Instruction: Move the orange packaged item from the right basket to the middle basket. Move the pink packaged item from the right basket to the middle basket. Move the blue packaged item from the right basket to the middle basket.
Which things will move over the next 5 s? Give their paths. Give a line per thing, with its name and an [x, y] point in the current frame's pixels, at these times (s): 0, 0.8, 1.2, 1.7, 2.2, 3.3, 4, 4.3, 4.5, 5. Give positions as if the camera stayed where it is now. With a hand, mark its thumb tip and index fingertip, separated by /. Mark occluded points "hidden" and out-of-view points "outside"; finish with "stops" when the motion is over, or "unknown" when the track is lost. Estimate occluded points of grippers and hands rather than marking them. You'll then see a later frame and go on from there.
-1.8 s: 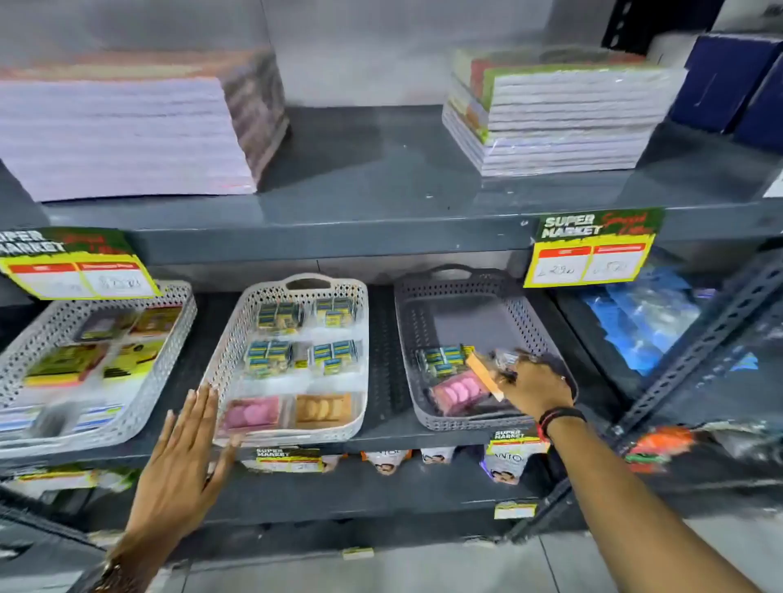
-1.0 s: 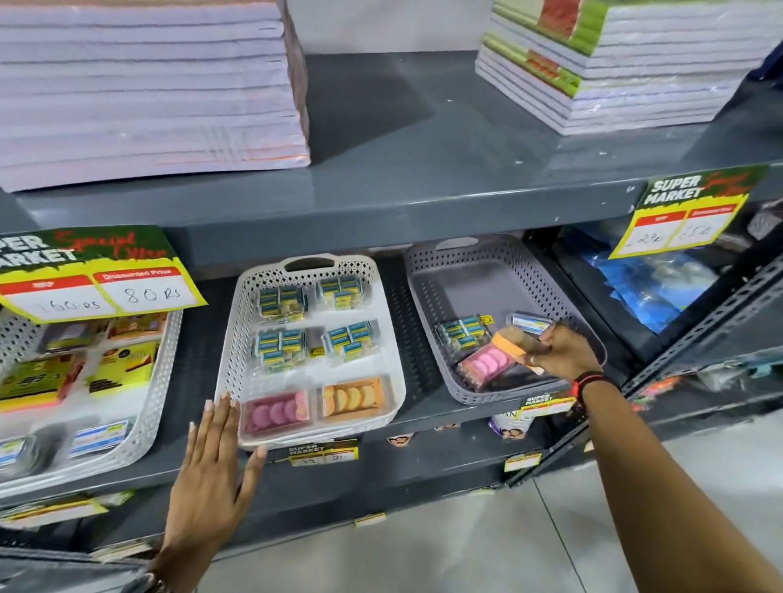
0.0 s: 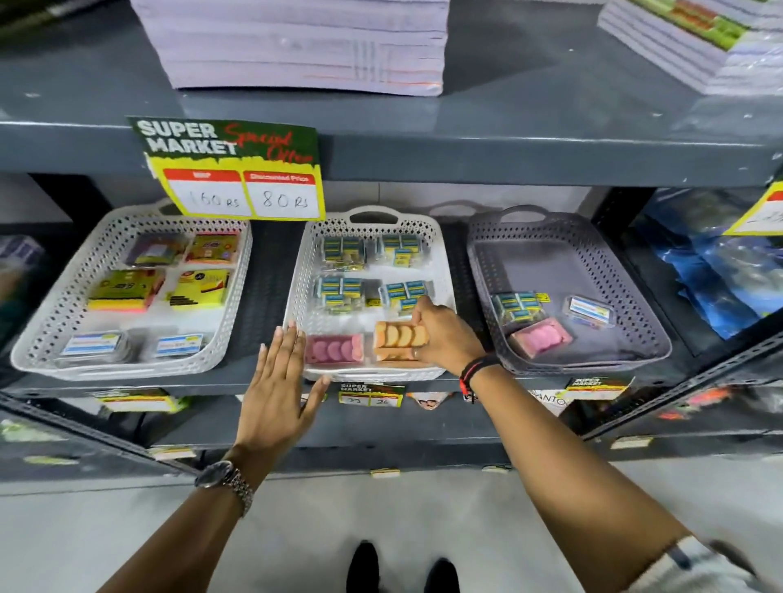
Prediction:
pink pack of round pieces: [541, 337] [531, 338] [532, 339] [506, 280] [343, 320] [334, 342] stops
clear pack of blue, green and yellow items: [516, 307] [516, 307] [516, 307] [516, 307] [516, 307] [520, 306] [510, 310] [519, 290] [499, 253] [400, 288]
left hand: [326, 376]/[299, 331] [330, 378]/[303, 331] [332, 380]/[301, 330] [320, 385]/[289, 334] [309, 397]/[284, 339] [309, 396]/[283, 339] [321, 397]/[294, 334] [323, 397]/[294, 336] [319, 399]/[293, 337] [313, 398]/[291, 335]
right hand: [413, 351]/[418, 320] [545, 341]/[522, 326] [544, 349]/[527, 327] [499, 304]/[503, 277] [345, 342]/[346, 311] [538, 307]/[534, 288] [521, 327]/[507, 293] [519, 308]/[525, 275] [496, 274]/[507, 239] [402, 299]/[402, 267]

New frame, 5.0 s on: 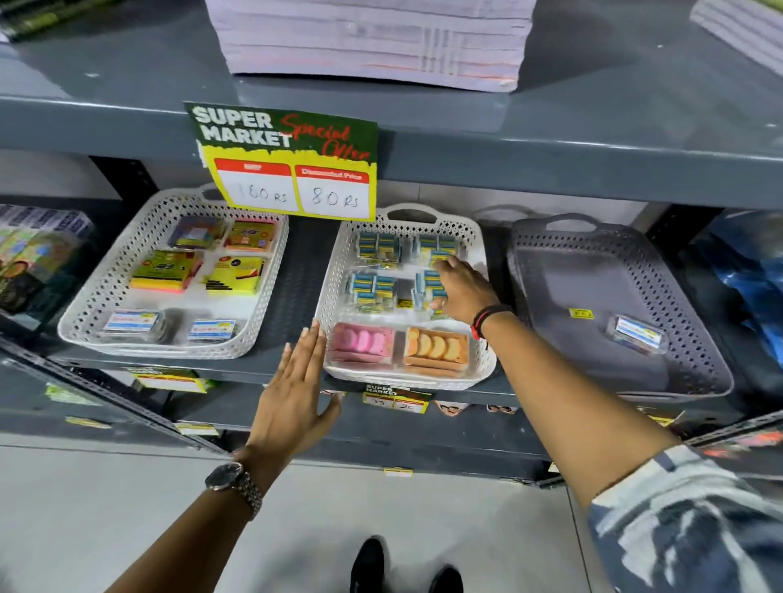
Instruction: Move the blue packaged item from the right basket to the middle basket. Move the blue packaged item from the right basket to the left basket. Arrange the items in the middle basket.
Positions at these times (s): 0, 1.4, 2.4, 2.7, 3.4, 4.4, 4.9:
clear box with blue and white label: [637, 334] [634, 331] [436, 269] [333, 260] [191, 323] [192, 324] [200, 322]
left hand: [338, 396]/[322, 330] [372, 395]/[354, 336] [275, 418]/[255, 355] [233, 429]/[230, 367] [215, 427]/[208, 365] [168, 331]/[180, 306] [190, 343]/[212, 307]
right hand: [436, 303]/[439, 270] [620, 353]/[641, 325] [441, 287]/[441, 253] [337, 280]/[346, 244] [201, 342]/[207, 308] [215, 337]/[225, 305] [225, 337]/[231, 315]

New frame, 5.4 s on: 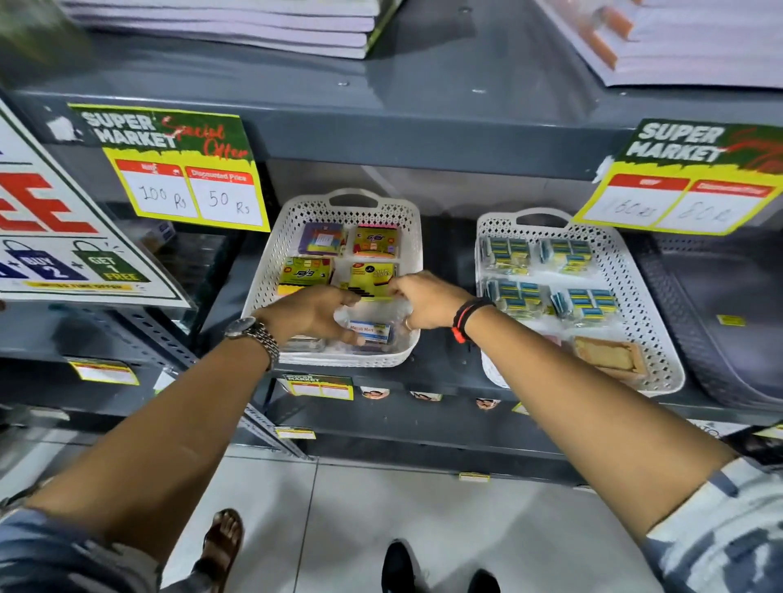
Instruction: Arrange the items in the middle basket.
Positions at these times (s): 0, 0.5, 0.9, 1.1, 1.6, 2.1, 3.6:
orange pack of round pieces: [607, 355] [607, 355] [600, 356] [596, 354] [592, 354] [588, 355] [592, 360]
pink pack of round pieces: [537, 349] [537, 349] [538, 351] [533, 351] [526, 350] [521, 350] [507, 352]
left hand: [361, 340]/[356, 298] [465, 312]/[453, 275] [545, 368]/[531, 322] [535, 375]/[528, 327] [533, 373]/[527, 326] [529, 376]/[523, 336] [530, 320]/[524, 278]
right hand: [407, 325]/[391, 294] [575, 313]/[554, 285] [628, 378]/[601, 324] [632, 376]/[600, 338] [627, 372]/[592, 333] [621, 372]/[597, 347] [589, 329]/[581, 291]

